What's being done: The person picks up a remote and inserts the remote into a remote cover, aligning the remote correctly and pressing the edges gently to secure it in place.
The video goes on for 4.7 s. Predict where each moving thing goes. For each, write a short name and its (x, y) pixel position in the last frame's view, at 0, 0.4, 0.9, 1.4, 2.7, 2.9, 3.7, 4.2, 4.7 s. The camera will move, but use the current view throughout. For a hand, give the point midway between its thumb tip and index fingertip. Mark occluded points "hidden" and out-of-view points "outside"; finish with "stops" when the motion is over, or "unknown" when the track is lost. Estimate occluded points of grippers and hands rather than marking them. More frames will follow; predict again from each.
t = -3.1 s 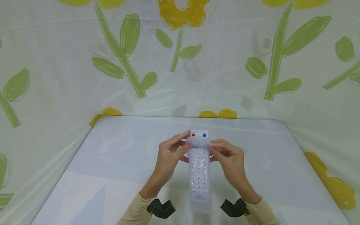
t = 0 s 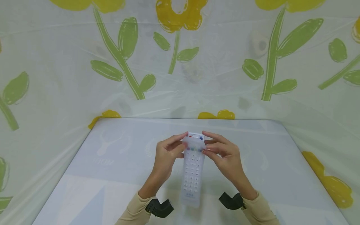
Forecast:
white remote control: (193, 167) (194, 168) (194, 170) (196, 177) (193, 174) (192, 173) (194, 167) (191, 165) (191, 161)
translucent remote cover: (193, 171) (194, 172) (194, 173) (196, 179) (193, 176) (192, 175) (193, 169) (191, 167) (191, 163)
left hand: (186, 139) (187, 141) (188, 147) (189, 150) (185, 145) (185, 144) (194, 147) (189, 146) (188, 142)
right hand: (203, 152) (204, 150) (207, 142) (205, 147) (201, 150) (200, 152) (199, 144) (203, 142) (200, 144)

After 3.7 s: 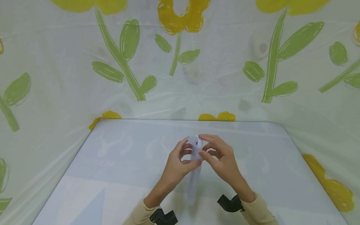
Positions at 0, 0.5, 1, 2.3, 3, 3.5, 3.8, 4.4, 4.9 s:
left hand: (195, 149) (190, 148) (189, 144) (191, 143) (187, 146) (185, 147) (185, 147) (195, 150) (191, 145)

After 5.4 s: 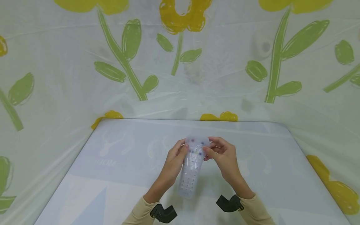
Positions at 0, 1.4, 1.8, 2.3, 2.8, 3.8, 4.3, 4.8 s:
white remote control: (192, 167) (197, 177) (194, 178) (193, 183) (192, 187) (193, 178) (195, 180) (193, 183)
translucent remote cover: (192, 167) (197, 176) (194, 177) (193, 181) (192, 185) (193, 177) (195, 179) (193, 182)
left hand: (189, 143) (191, 144) (189, 147) (188, 150) stops
right hand: (204, 144) (206, 148) (203, 149) (202, 153) (203, 155) (205, 154) (205, 155) (204, 159)

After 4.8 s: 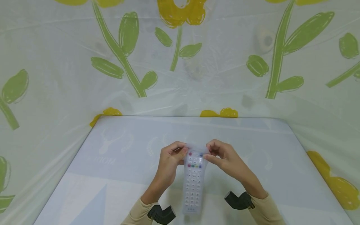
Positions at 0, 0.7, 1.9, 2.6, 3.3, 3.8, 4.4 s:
white remote control: (193, 181) (189, 173) (195, 168) (199, 172) (200, 174) (196, 169) (197, 172)
translucent remote cover: (193, 180) (189, 172) (195, 168) (199, 172) (200, 174) (196, 169) (197, 172)
right hand: (205, 156) (195, 153) (199, 149) (199, 151) (198, 152) (200, 147) (207, 145)

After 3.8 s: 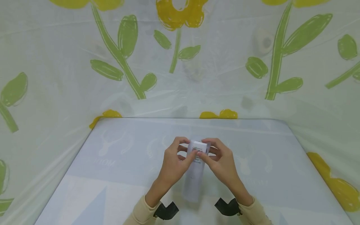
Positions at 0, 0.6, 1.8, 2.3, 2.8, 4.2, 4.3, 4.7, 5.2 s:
white remote control: (195, 171) (196, 174) (193, 167) (196, 161) (195, 155) (196, 146) stops
translucent remote cover: (195, 171) (196, 174) (193, 167) (196, 161) (195, 155) (196, 146) stops
left hand: (192, 148) (192, 149) (185, 141) (194, 144) (193, 143) (187, 136) (186, 135) (186, 134) (184, 137)
right hand: (199, 149) (206, 147) (198, 147) (204, 141) (200, 143) (202, 134) (202, 133) (201, 133) (198, 136)

